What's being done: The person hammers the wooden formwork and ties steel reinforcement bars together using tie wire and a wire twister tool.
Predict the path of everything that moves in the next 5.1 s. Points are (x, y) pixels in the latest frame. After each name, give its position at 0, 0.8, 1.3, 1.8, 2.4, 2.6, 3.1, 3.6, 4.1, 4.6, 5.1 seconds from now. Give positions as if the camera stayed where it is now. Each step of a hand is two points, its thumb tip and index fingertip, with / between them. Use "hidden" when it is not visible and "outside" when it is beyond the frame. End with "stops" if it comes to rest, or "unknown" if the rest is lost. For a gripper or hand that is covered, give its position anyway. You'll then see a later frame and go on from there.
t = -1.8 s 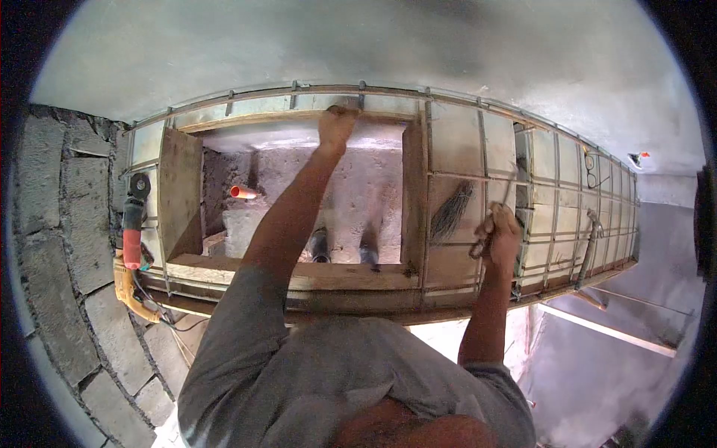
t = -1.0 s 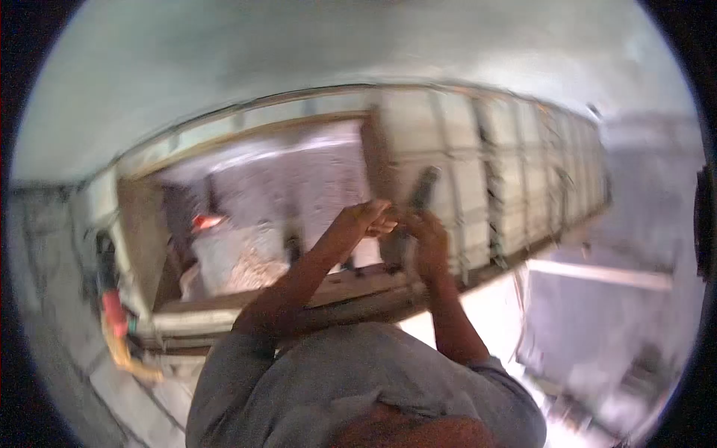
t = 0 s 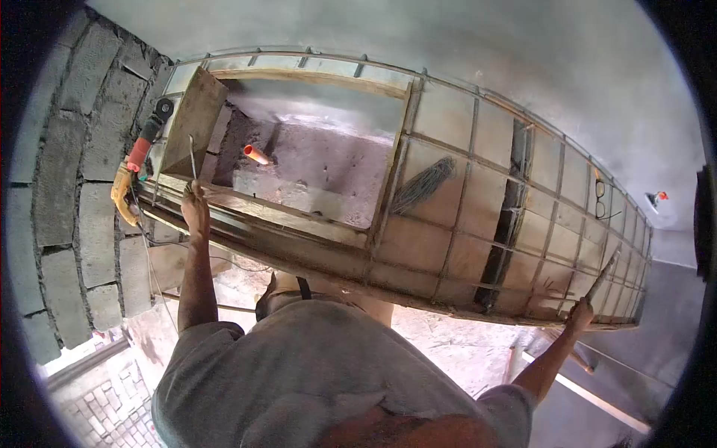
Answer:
metal wire twister hook: (194, 174) (185, 193) (184, 194) (184, 195) (183, 196) (183, 195) (183, 195) (184, 193) (183, 192) (186, 193) (176, 193)
claw hammer: (600, 280) (342, 115) (342, 99) (316, 124) (348, 131) (345, 109) (290, 99) (305, 126) (358, 97) (360, 108) (573, 237)
left hand: (195, 178)/(199, 186) (184, 201)/(181, 195) (184, 202)/(181, 196) (182, 201)/(180, 197) (182, 200)/(180, 197) (182, 201)/(180, 197) (182, 201)/(179, 196) (183, 199)/(181, 194) (181, 199)/(179, 195) (185, 200)/(185, 197) (178, 197)/(182, 194)
right hand: (583, 294)/(578, 300) (389, 127)/(400, 116) (373, 106)/(391, 92) (348, 122)/(360, 104) (383, 129)/(395, 111) (368, 112)/(389, 97) (308, 96)/(329, 82) (333, 129)/(357, 113) (382, 98)/(408, 91) (383, 119)/(403, 105) (555, 249)/(557, 263)

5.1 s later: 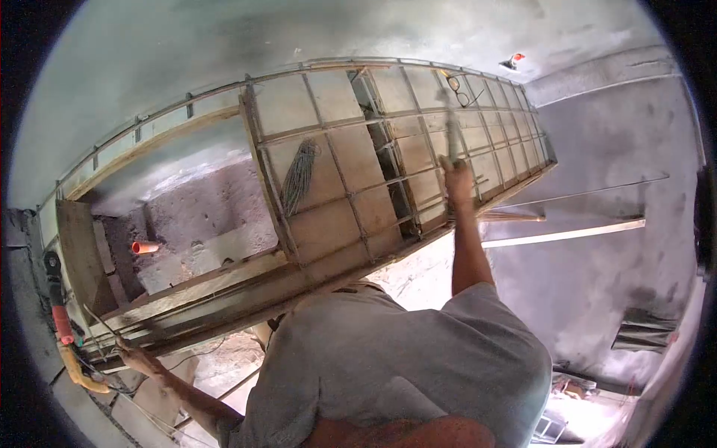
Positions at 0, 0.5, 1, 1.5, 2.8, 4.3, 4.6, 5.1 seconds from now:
metal wire twister hook: (114, 334) (220, 271) (307, 208) (252, 201) (175, 124) (208, 124) (198, 120) (191, 116)
claw hammer: (453, 137) (488, 186) (485, 190) stops
folded piece of tie wire: hidden hidden hidden hidden (159, 116) (179, 99) stops
left hand: (119, 337)/(119, 331) (210, 253)/(219, 251) (292, 218)/(284, 200) (202, 211)/(201, 192) (157, 126)/(163, 118) (180, 97)/(181, 96) (180, 94)/(181, 93) (187, 112)/(184, 94)
right hand: (443, 155)/(451, 164) (480, 189)/(490, 198) (396, 187)/(383, 180) (240, 183)/(245, 192) (169, 121)/(172, 127) (202, 122)/(202, 123) (195, 121)/(194, 122) (186, 112)/(188, 115)

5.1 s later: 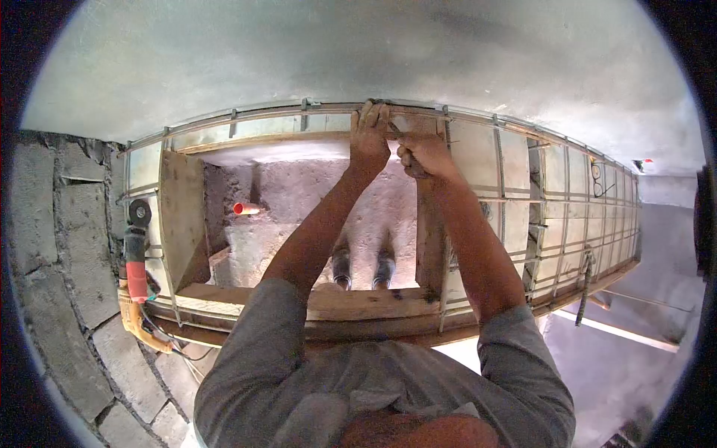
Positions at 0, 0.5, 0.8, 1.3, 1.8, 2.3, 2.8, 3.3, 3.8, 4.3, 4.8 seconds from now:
metal wire twister hook: (406, 148) (414, 148) (415, 141) (422, 141) (380, 144) (389, 120) (440, 132) (421, 113) (422, 128) (380, 77) (420, 143)
left hand: (383, 128)/(386, 107) (373, 93)/(401, 100) (380, 99)/(392, 99) (387, 103)/(391, 108) (372, 109)/(396, 106) (375, 106)/(390, 108) (374, 110)/(382, 110) (382, 128)/(368, 116) (379, 117)/(366, 101) (380, 109)/(366, 99) (388, 102)/(374, 101)
right hand: (399, 139)/(401, 145) (398, 131)/(401, 136) (410, 144)/(403, 129) (423, 154)/(424, 151) (375, 128)/(373, 138) (392, 135)/(393, 123) (447, 131)/(448, 132) (435, 124)/(447, 117) (421, 146)/(433, 135) (391, 93)/(398, 90) (424, 177)/(415, 167)

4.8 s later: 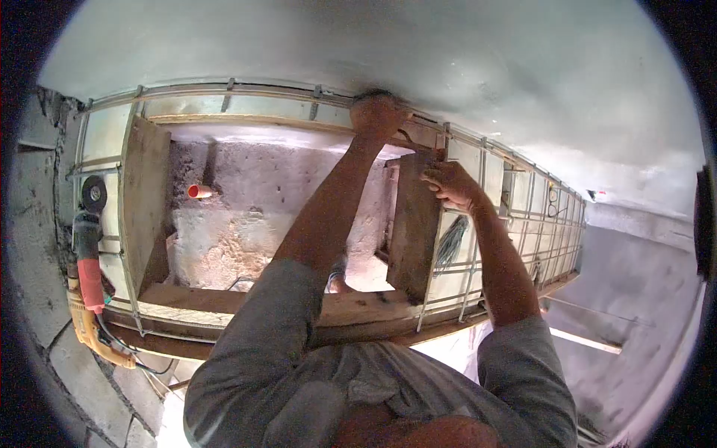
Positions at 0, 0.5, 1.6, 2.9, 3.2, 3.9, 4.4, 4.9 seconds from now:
metal wire twister hook: (430, 157) (441, 147) (486, 217) (381, 314) (305, 336) (221, 355) (214, 348) (211, 344)
claw hammer: (538, 272) (538, 272) (538, 272) (536, 289) (533, 282) (539, 223) (359, 229) (342, 225)
left hand: (409, 111)/(391, 105) (396, 100)/(380, 98) (419, 288)/(413, 283) (388, 286)/(391, 291) (296, 320)/(305, 319) (221, 343)/(209, 337) (211, 347)/(201, 339) (209, 345)/(200, 339)
right hand: (430, 190)/(420, 178) (448, 154)/(452, 154) (480, 224)/(484, 211) (539, 280)/(539, 282) (531, 285)/(533, 288) (521, 256)/(526, 244) (367, 249)/(377, 215) (353, 242)/(364, 208)

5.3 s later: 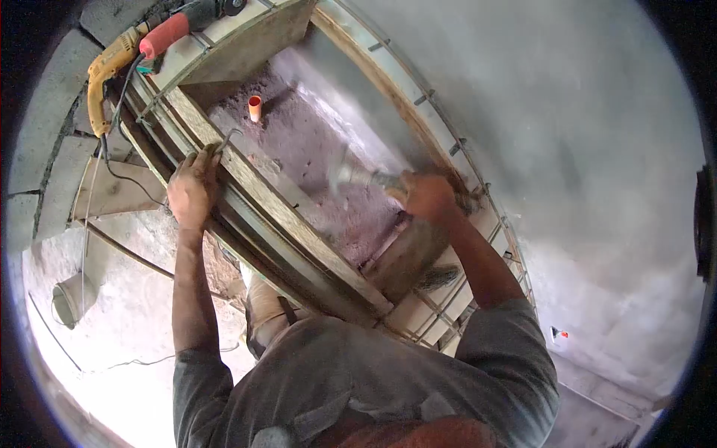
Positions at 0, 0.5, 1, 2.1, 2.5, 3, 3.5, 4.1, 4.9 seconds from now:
metal wire twister hook: (217, 153) (217, 154) (205, 162) (216, 160) (214, 164) (282, 187) (232, 178) (344, 176) (407, 220)
claw hammer: (383, 180) (391, 186) (463, 243) (476, 368) (470, 366) (465, 373) stops
folded piece of tie wire: hidden hidden hidden hidden hidden hidden (477, 273) (501, 273) (414, 246)
left hand: (217, 154)/(215, 143) (216, 153)/(213, 142) (213, 161)/(208, 146) (224, 161)/(217, 144) (226, 170)/(227, 151) (305, 187)/(294, 178) (248, 179)/(249, 179) (379, 193)/(380, 189) (436, 227)/(433, 220)
right hand: (395, 188)/(411, 178) (411, 181)/(425, 175) (454, 250)/(466, 245) (470, 366)/(468, 373) (465, 365)/(464, 372) (471, 295)/(473, 286) (482, 271)/(482, 271) (510, 277)/(511, 271) (417, 257)/(402, 253)

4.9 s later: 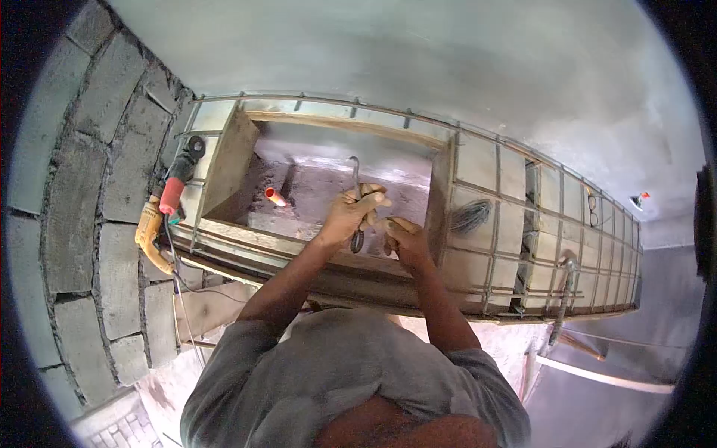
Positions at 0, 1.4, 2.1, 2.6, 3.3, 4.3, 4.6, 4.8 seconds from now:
metal wire twister hook: (357, 202) (318, 168) (382, 171) (392, 189) (387, 168) (362, 126) (353, 120) (353, 117)
folded piece of tie wire: (381, 215) (325, 163) (338, 118) (351, 104) (354, 105) (348, 94) (347, 96) (352, 98)
left hand: (378, 192)/(381, 189) (318, 147)/(330, 154) (331, 124)/(334, 122) (345, 96)/(345, 94) (351, 95)/(350, 94) (350, 93)/(350, 93) (347, 95)/(347, 94) (357, 94)/(357, 97)
right hand: (391, 221)/(383, 225) (335, 160)/(331, 170) (376, 172)/(369, 180) (386, 194)/(381, 200) (386, 170)/(387, 172) (364, 123)/(361, 121) (355, 116)/(351, 117) (355, 110)/(351, 114)

